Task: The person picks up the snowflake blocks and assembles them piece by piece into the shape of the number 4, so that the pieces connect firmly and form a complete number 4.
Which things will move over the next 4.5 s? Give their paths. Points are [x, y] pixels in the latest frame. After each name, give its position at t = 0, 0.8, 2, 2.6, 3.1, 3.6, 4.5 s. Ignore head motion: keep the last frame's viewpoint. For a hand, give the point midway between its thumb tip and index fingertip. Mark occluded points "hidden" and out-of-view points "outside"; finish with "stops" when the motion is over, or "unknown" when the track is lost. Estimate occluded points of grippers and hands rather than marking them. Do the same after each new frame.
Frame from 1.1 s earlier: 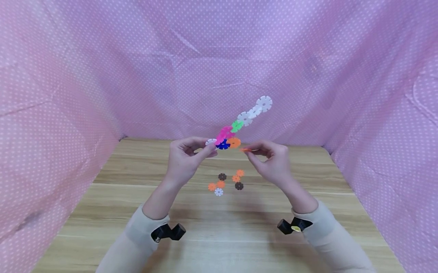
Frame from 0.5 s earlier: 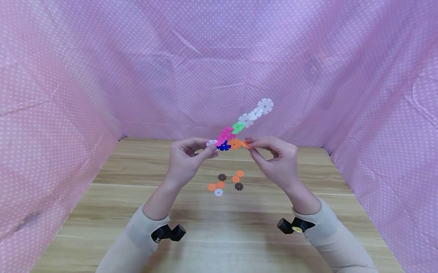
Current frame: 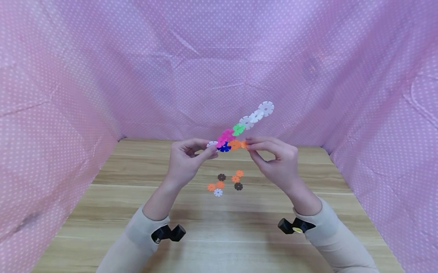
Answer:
white snowflake block: [218, 193] [218, 193] [218, 193] [218, 193] [217, 196] [223, 201] [250, 152]
right hand: [247, 148] [245, 150] [246, 149] [217, 182] [214, 202] [220, 203] [252, 151]

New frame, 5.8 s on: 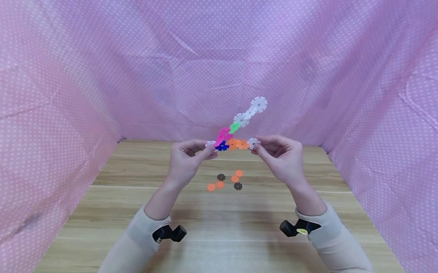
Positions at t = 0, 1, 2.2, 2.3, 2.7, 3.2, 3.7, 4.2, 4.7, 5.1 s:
multicolored snowflake block assembly: [224, 134] [223, 131] [223, 131] [223, 131] [223, 131] [223, 132] [223, 131] [222, 131] [220, 129] [216, 126]
orange snowflake block: [242, 145] [242, 141] [241, 142] [241, 142] [241, 142] [241, 142] [241, 142] [240, 142] [238, 140] [234, 136]
white snowflake block: [253, 143] [254, 139] [253, 140] [252, 140] [252, 140] [252, 140] [252, 141] [251, 141] [247, 139] [241, 135]
brown snowflake block: [238, 186] [238, 186] [238, 186] [238, 186] [237, 185] [237, 185] [238, 187] [241, 188] [246, 167] [254, 147]
left hand: [212, 148] [210, 145] [210, 145] [209, 145] [209, 145] [210, 144] [210, 144] [209, 144] [208, 142] [203, 139]
right hand: [255, 144] [253, 149] [238, 182] [237, 184] [236, 187] [234, 189] [235, 191] [238, 189] [247, 167] [263, 147]

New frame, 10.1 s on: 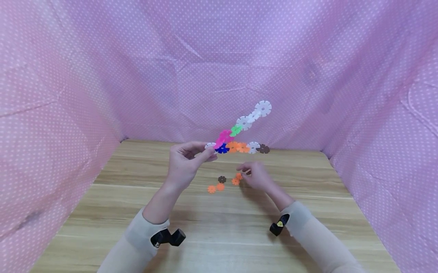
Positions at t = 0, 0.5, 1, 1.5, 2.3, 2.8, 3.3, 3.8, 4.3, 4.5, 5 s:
multicolored snowflake block assembly: [225, 137] [225, 137] [223, 137] [223, 136] [222, 136] [223, 137] [225, 139] [226, 144] [223, 151] [222, 150] [220, 148]
white snowflake block: [254, 147] [253, 147] [251, 146] [251, 146] [251, 146] [252, 147] [254, 148] [252, 149] [250, 153] stops
brown snowflake block: [265, 149] [264, 149] [262, 148] [261, 147] [261, 147] [262, 148] [264, 148] [262, 147] [260, 152] stops
orange snowflake block: [240, 176] [240, 176] [247, 178] [261, 154] [277, 148] [277, 150] [280, 149] [280, 146] [278, 150] [277, 151] [275, 153]
left hand: [211, 150] [211, 150] [209, 149] [208, 149] [209, 149] [210, 150] [212, 153] [221, 150] [229, 153] stops
right hand: [238, 173] [237, 177] [244, 181] [259, 151] [272, 145] [270, 147] [271, 145] [270, 142] [268, 147] [268, 148] [265, 150]

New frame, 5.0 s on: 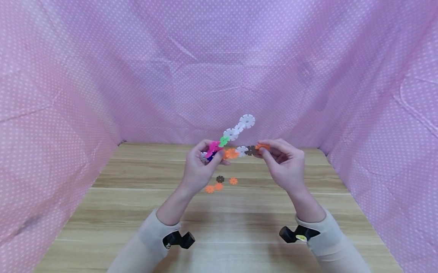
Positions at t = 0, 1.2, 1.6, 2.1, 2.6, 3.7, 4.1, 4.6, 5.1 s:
multicolored snowflake block assembly: [215, 147] [221, 158] [223, 171] [220, 174] [210, 172] [206, 171] [207, 171] [204, 169] [205, 167]
orange snowflake block: [234, 153] [240, 156] [238, 158] [231, 161] [220, 158] [217, 158] [218, 158] [215, 155] [216, 154]
white snowflake block: [242, 152] [246, 148] [240, 149] [233, 152] [221, 149] [219, 149] [220, 149] [217, 146] [218, 145]
brown snowflake block: [251, 151] [254, 142] [244, 141] [234, 144] [222, 140] [219, 141] [220, 141] [218, 139] [218, 137]
orange snowflake block: [262, 148] [260, 134] [247, 131] [236, 134] [222, 130] [220, 130] [222, 130] [219, 128] [219, 127]
brown snowflake block: [220, 179] [220, 179] [220, 179] [220, 179] [220, 179] [220, 179] [222, 180] [224, 174] [228, 153]
left hand: [221, 152] [227, 157] [229, 158] [229, 151] [217, 148] [213, 149] [214, 149] [212, 147] [212, 146]
right hand: [259, 148] [256, 131] [243, 128] [232, 131] [234, 134] [218, 180] [218, 183] [221, 177] [228, 153]

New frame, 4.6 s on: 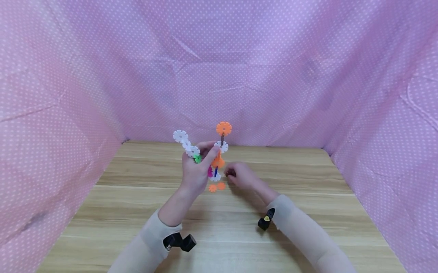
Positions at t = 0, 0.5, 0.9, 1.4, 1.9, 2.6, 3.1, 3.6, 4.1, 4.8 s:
multicolored snowflake block assembly: [209, 169] [209, 167] [209, 168] [212, 170] [215, 172] [217, 175] [217, 173] [211, 169] stops
orange snowflake block: [220, 155] [220, 154] [221, 154] [223, 157] [226, 158] [228, 161] [228, 159] [222, 155] stops
white snowflake block: [222, 146] [222, 145] [222, 145] [225, 147] [228, 149] [231, 151] [230, 150] [223, 146] stops
brown snowflake block: [222, 139] [223, 137] [223, 137] [226, 140] [228, 141] [232, 144] [232, 143] [225, 139] stops
orange snowflake block: [224, 128] [224, 127] [225, 127] [227, 129] [230, 130] [235, 134] [235, 133] [227, 129] stops
brown snowflake block: [228, 174] [233, 153] [236, 146] [247, 150] [248, 158] [247, 163] [246, 160] [239, 152] [239, 151] [240, 154]
left hand: [216, 147] [216, 146] [217, 146] [220, 148] [222, 149] [225, 153] [226, 152] [218, 147] stops
right hand: [224, 177] [232, 153] [236, 146] [241, 148] [239, 153] [237, 157] [236, 155] [243, 148] [242, 155] [237, 180]

